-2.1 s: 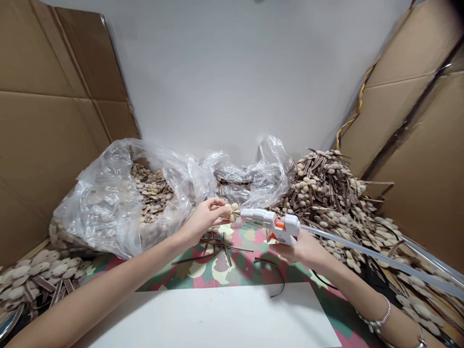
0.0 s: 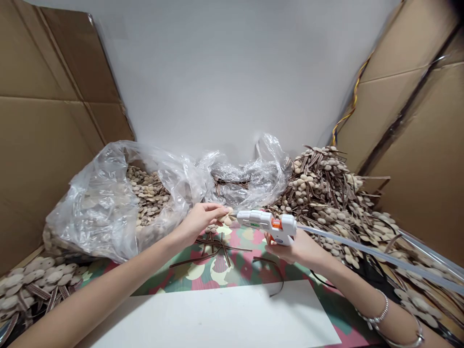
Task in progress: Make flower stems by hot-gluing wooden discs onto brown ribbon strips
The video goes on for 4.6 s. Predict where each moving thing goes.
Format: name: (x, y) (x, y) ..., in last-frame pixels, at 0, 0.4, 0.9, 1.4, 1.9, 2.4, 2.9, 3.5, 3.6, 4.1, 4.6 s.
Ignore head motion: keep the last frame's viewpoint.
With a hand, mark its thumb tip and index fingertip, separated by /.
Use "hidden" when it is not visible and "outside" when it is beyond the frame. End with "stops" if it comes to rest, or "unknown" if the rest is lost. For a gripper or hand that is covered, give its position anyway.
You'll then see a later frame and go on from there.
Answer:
white hot glue gun: (271, 225) (272, 224) (274, 224) (266, 237) (262, 242) (262, 247) stops
beige disc flower: (227, 216) (226, 214) (224, 212) (220, 203) (211, 202) (205, 198) (217, 237) (235, 230) (238, 232) (240, 229) (242, 235)
brown ribbon strip: (194, 260) (194, 260) (194, 260) (194, 260) (194, 260) (194, 266) (220, 214) (224, 207) (225, 207) (228, 215) (232, 227)
left hand: (231, 210)/(233, 215) (230, 209)/(232, 212) (228, 207)/(231, 209) (220, 197)/(225, 198) (214, 201)/(218, 201) (203, 195)/(204, 196) (210, 235)/(216, 236) (227, 227)/(233, 231) (230, 229)/(236, 232) (235, 227)/(238, 230) (236, 233)/(240, 236)
right hand: (269, 248)/(275, 248) (271, 248)/(276, 247) (271, 248)/(278, 249) (276, 248)/(279, 242) (296, 251)/(266, 234) (201, 265)/(201, 264) (218, 220)/(221, 220) (224, 197)/(227, 205) (224, 198)/(229, 200) (224, 200)/(223, 208) (229, 213)/(227, 213)

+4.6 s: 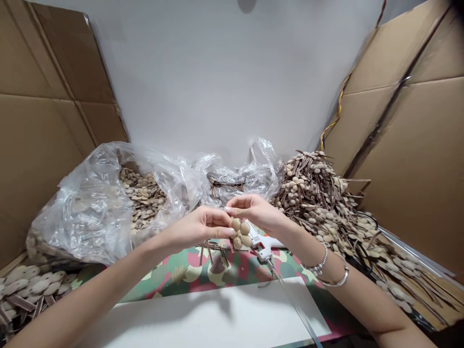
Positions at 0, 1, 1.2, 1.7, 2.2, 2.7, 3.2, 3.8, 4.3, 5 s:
beige disc flower: (241, 234) (241, 246) (241, 247) (241, 251) (240, 242) (244, 248) (238, 220) (239, 224) stops
brown ribbon strip: (231, 227) (228, 242) (229, 242) (229, 241) (226, 231) (230, 237) (255, 246) (254, 249) stops
left hand: (236, 232)/(239, 236) (234, 243)/(238, 246) (234, 245)/(238, 248) (234, 247)/(241, 252) (234, 240)/(238, 244) (238, 245)/(244, 250) (236, 221)/(231, 225) (238, 224)/(233, 228) (238, 225)/(232, 227) (241, 229)/(239, 220)
right hand: (228, 214)/(226, 214) (229, 217)/(230, 219) (229, 214)/(231, 221) (229, 214)/(231, 223) (233, 216)/(230, 226) (233, 226)/(231, 233) (253, 232)/(252, 240) (246, 232)/(246, 240) (246, 233)/(245, 240) (244, 234)/(248, 244)

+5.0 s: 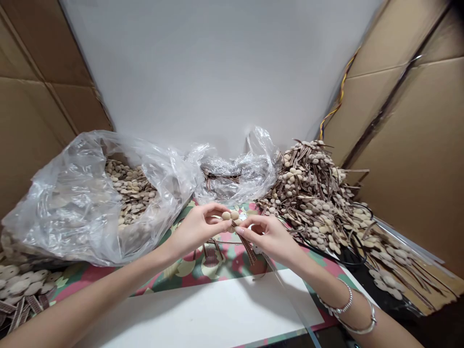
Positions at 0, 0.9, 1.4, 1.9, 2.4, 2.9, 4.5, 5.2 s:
beige disc flower: (231, 218) (232, 224) (234, 225) (234, 230) (231, 226) (232, 230) (235, 215) (324, 125)
brown ribbon strip: (246, 246) (243, 248) (245, 248) (246, 250) (244, 229) (248, 242) (239, 234) (317, 144)
left hand: (235, 224)/(233, 214) (233, 225)/(234, 218) (234, 224)/(236, 222) (234, 231)/(235, 227) (231, 228)/(231, 224) (235, 231)/(235, 229) (246, 240)/(249, 246) (136, 168)/(126, 175)
right hand: (238, 228)/(242, 239) (244, 228)/(245, 238) (245, 231)/(249, 239) (243, 233)/(249, 242) (239, 234)/(240, 224) (242, 227)/(241, 233) (248, 215)/(244, 212) (329, 125)/(328, 128)

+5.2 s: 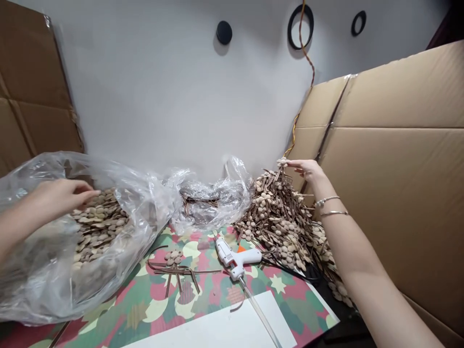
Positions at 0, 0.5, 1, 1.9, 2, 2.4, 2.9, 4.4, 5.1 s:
white hot glue gun: (233, 259) (233, 259) (231, 259) (243, 250) (242, 249) (242, 246) (242, 246) stops
beige disc flower: (283, 161) (278, 172) stops
beige disc flower: hidden (120, 222) (146, 225) (199, 232) (199, 236) (200, 236) stops
left hand: (111, 195)/(97, 202) (128, 225)/(122, 225) unknown
right hand: (287, 161)/(287, 163) (294, 151)/(292, 155) (251, 267)/(239, 254) (245, 263)/(240, 258) (243, 262)/(239, 257) (243, 259)/(243, 257) stops

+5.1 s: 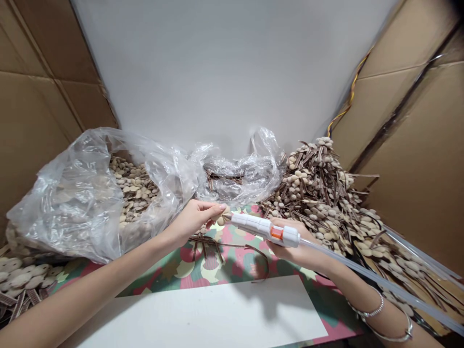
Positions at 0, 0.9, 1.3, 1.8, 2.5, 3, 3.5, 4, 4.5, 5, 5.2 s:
white hot glue gun: (268, 230) (268, 231) (272, 232) (267, 230) (269, 230) (271, 231) (272, 230) (272, 230) (282, 220) (256, 239) (254, 242)
beige disc flower: (223, 215) (223, 212) (220, 210) (222, 215) (220, 214) (219, 213) (218, 212) (218, 212) (214, 208) (202, 198) (199, 197)
left hand: (225, 206)/(227, 221) (223, 205)/(227, 215) (222, 203)/(226, 213) (225, 206)/(227, 218) (224, 206)/(227, 216) (223, 205)/(228, 214) (223, 204)/(227, 212) (224, 205)/(227, 212) (218, 201)/(222, 206) (207, 193)/(208, 204) (201, 192)/(206, 201)
right hand: (271, 243)/(269, 240) (272, 245)/(268, 242) (271, 244)/(267, 240) (273, 245)/(268, 240) (273, 245)/(271, 242) (275, 244)/(273, 242) (274, 244)/(273, 242) (275, 245)/(279, 244) (279, 235)/(279, 232) (278, 243)/(265, 234) (272, 242)/(255, 231)

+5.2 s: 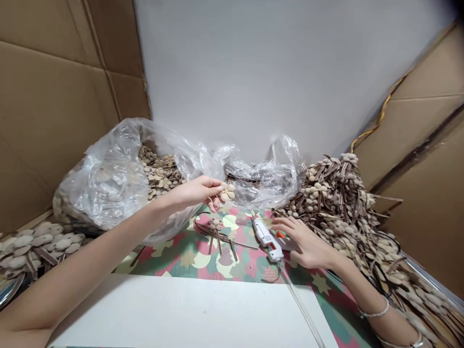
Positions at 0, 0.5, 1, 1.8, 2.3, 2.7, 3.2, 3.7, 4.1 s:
beige disc flower: (227, 192) (225, 186) (230, 195) (257, 219) (258, 220) (259, 221) (261, 227) (261, 228) (261, 231)
brown ribbon strip: hidden (216, 233) (234, 222) (248, 200) (237, 225) (234, 227) (239, 228) (243, 230) (245, 230)
long thin brown ribbon strip: (244, 245) (239, 248) (232, 254) (242, 264) stops
left hand: (231, 188)/(232, 198) (224, 182)/(222, 188) (231, 190)/(228, 200) (254, 214)/(254, 224) (258, 216)/(254, 231) (259, 217)/(256, 233) (259, 221)/(254, 236) (259, 222)/(257, 238) (258, 225)/(255, 241)
right hand: (288, 248)/(271, 234) (233, 241)/(227, 240) (248, 227)/(248, 226) (255, 197)/(249, 199) (250, 205)/(248, 205) (249, 209)/(243, 211) (250, 206)/(247, 206) stops

